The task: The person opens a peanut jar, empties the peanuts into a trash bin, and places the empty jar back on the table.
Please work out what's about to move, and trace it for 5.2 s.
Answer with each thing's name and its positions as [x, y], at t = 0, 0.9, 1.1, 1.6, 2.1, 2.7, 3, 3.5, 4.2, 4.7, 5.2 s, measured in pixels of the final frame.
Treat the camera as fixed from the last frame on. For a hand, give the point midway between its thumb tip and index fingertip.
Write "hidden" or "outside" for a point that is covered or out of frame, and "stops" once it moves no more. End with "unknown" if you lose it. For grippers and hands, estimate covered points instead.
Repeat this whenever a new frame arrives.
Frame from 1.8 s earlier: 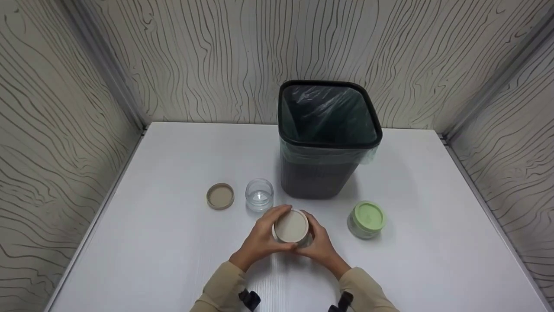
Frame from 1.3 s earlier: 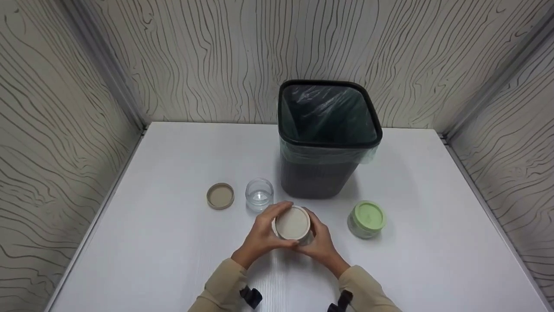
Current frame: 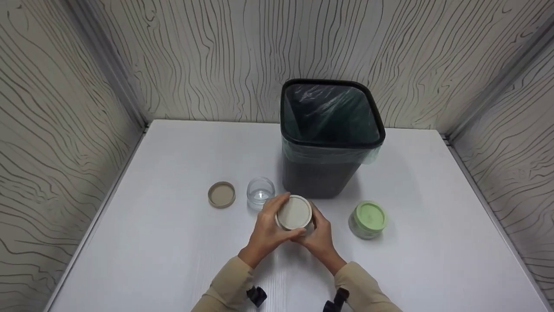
clear peanut jar: [296, 221] [298, 226] [299, 227] [297, 225] [298, 225] [299, 228] [299, 228] [301, 227] [301, 229] stops
beige jar lid: [294, 212] [297, 218] [297, 218] [296, 216] [298, 217] [299, 221] [297, 220] [300, 219] [298, 223] stops
left hand: [304, 219] [304, 227] [304, 227] [304, 224] [303, 225] [305, 228] [305, 227] [305, 227] [306, 230] [306, 231] [306, 235]
right hand: [302, 223] [305, 227] [304, 228] [304, 227] [305, 228] [305, 230] [305, 229] [306, 230] [305, 232] stops

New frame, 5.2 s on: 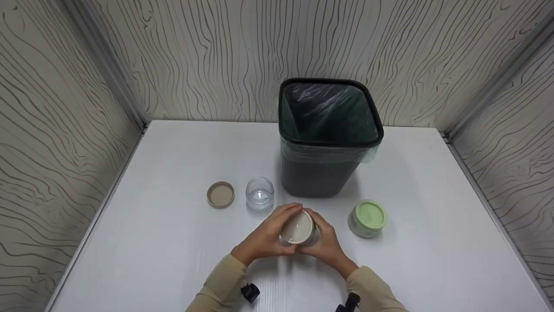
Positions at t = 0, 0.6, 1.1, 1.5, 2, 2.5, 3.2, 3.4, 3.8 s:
beige jar lid: [297, 226] [295, 226] [294, 227] [293, 227] [292, 227] [290, 223] [289, 223] [288, 223] [282, 223]
left hand: [306, 234] [306, 233] [306, 233] [305, 234] [303, 232] [300, 229] [300, 228] [298, 227] [293, 227]

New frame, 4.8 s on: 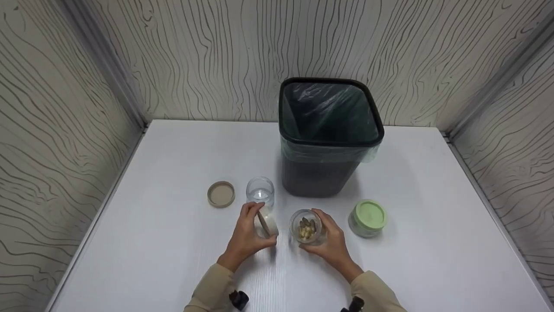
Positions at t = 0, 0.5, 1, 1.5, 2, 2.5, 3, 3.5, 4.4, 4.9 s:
clear peanut jar: [306, 228] [308, 228] [310, 226] [311, 225] [312, 225] [313, 225] [314, 225] [314, 225] [318, 224] [322, 219]
beige jar lid: [266, 222] [257, 222] [245, 221] [237, 222] [232, 222] [226, 224] [223, 224] stops
left hand: [277, 227] [267, 226] [253, 226] [244, 226] [240, 227] [234, 228] [228, 231] [227, 232] [232, 228] [240, 212]
right hand: [312, 234] [313, 234] [316, 232] [316, 232] [316, 232] [319, 232] [320, 233] [319, 233] [324, 231] [326, 227]

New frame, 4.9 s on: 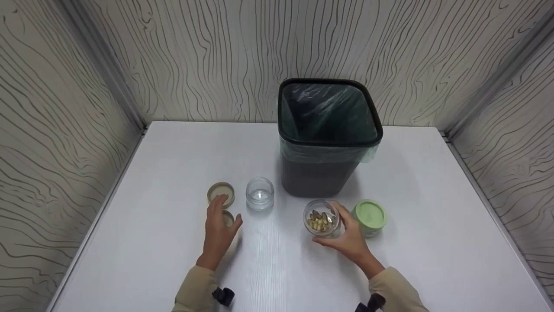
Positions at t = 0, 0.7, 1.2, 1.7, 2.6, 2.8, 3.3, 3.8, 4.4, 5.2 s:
clear peanut jar: [322, 219] [331, 210] [339, 202] [346, 194] [347, 183] [349, 178] [355, 159] [358, 142] [362, 117] [360, 110]
left hand: [240, 213] [265, 200] [276, 186] [285, 166] [289, 140] [290, 141] stops
right hand: [326, 227] [335, 218] [343, 211] [350, 203] [353, 191] [353, 186] [360, 167] [362, 150] [369, 124] [369, 114]

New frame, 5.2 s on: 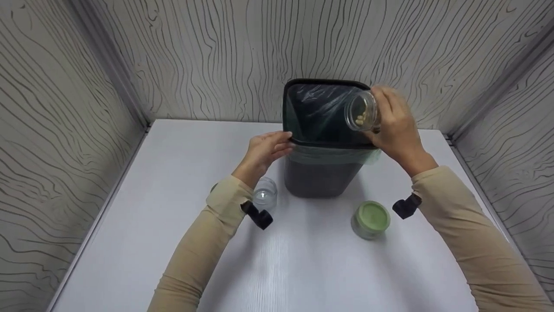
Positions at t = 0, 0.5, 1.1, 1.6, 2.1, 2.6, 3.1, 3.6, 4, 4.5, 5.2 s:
right hand: [374, 116] [376, 114] [376, 108] [375, 107] [374, 107] [373, 109] [373, 109] [377, 108] [378, 108] [379, 112] [385, 112]

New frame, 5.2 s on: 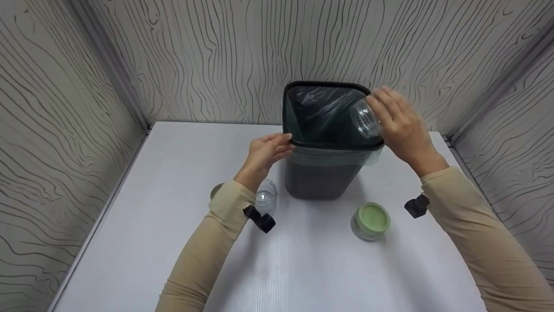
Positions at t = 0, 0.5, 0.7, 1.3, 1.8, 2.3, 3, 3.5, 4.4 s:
clear peanut jar: [369, 117] [371, 117] [373, 118] [377, 120] [378, 122] [377, 129] [377, 138] [373, 151] [360, 169]
left hand: [297, 144] [296, 145] [297, 145] [293, 149] [289, 156] [281, 162] [272, 176] [267, 185] [259, 197]
right hand: [384, 114] [386, 116] [385, 118] [390, 123] [390, 127] [388, 135] [386, 146] [383, 157] [369, 176]

